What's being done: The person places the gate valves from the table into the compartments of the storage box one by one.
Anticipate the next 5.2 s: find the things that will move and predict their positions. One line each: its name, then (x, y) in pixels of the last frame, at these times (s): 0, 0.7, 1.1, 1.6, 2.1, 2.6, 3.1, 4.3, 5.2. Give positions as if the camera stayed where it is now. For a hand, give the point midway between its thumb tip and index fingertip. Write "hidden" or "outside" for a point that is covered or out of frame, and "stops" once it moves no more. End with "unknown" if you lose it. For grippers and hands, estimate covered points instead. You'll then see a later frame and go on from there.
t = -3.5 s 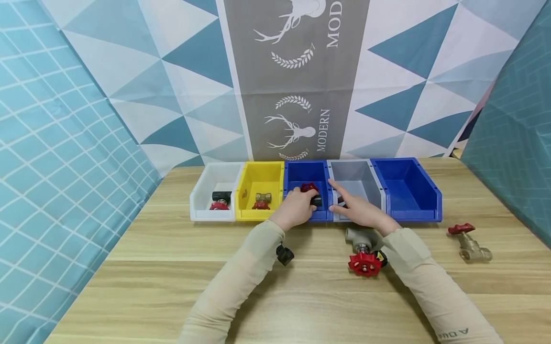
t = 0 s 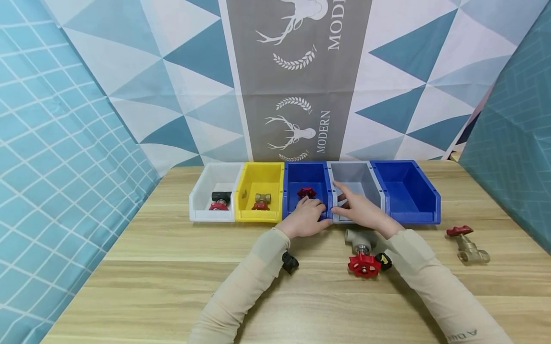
large silver gate valve with red handwheel: (362, 253) (362, 253) (362, 253) (362, 253) (360, 254) (360, 254) (360, 255) (369, 245) (369, 202)
right hand: (329, 196) (342, 219) (353, 250) (352, 264) (352, 268) (350, 273) (352, 277) (370, 266) (366, 223)

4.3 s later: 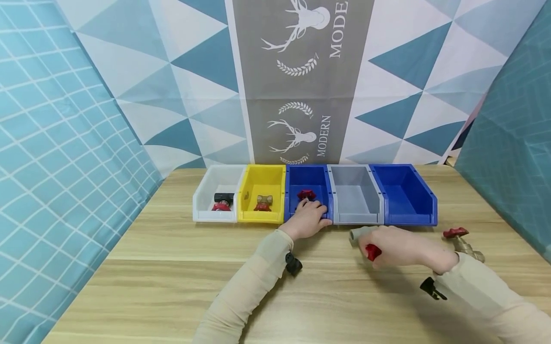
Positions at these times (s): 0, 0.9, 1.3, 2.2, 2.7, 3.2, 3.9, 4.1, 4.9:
large silver gate valve with red handwheel: (368, 245) (369, 203) (367, 197) (357, 191) (353, 195) (351, 198) stops
right hand: (370, 264) (366, 222) (361, 214) (351, 202) (349, 204) unknown

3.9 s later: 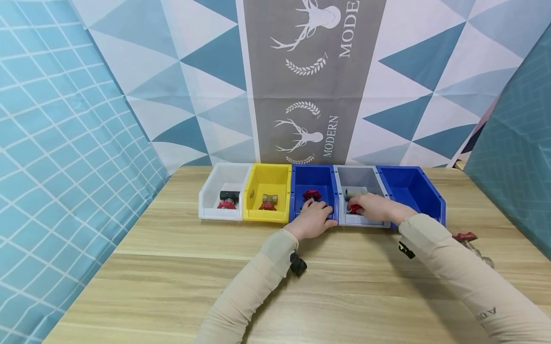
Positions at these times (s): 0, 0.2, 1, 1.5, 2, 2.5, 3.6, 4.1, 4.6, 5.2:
right hand: (349, 212) (349, 211) (355, 209) (359, 205) (368, 207) (386, 211) (423, 220) (437, 245) (449, 254) (461, 259)

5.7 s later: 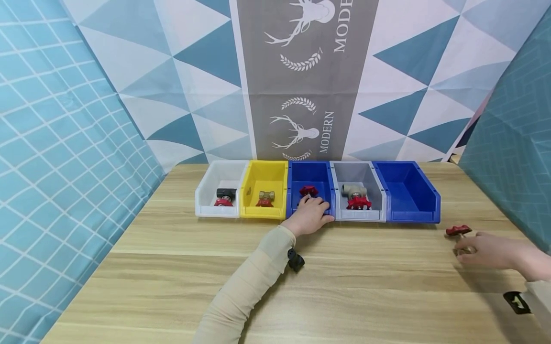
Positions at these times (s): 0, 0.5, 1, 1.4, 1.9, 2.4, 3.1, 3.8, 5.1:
brass gate valve with red handwheel: (463, 244) (459, 242) (458, 241) (460, 240) (460, 239) (456, 237) (448, 235) (440, 231) (412, 194)
right hand: (456, 257) (454, 259) (456, 257) (456, 254) (460, 254) (456, 253) (451, 248) (440, 237) (417, 193)

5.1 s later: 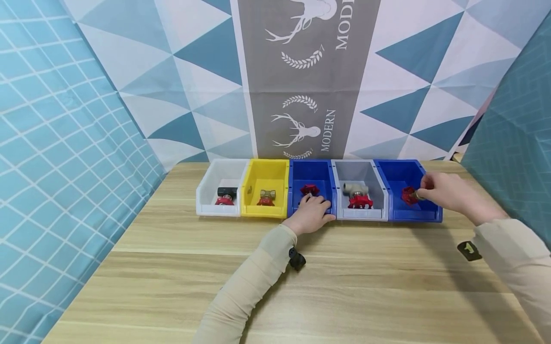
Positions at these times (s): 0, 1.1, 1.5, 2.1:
brass gate valve with red handwheel: (417, 195) (402, 189) (400, 191) (399, 194)
right hand: (420, 192) (404, 188) (399, 194) (397, 199)

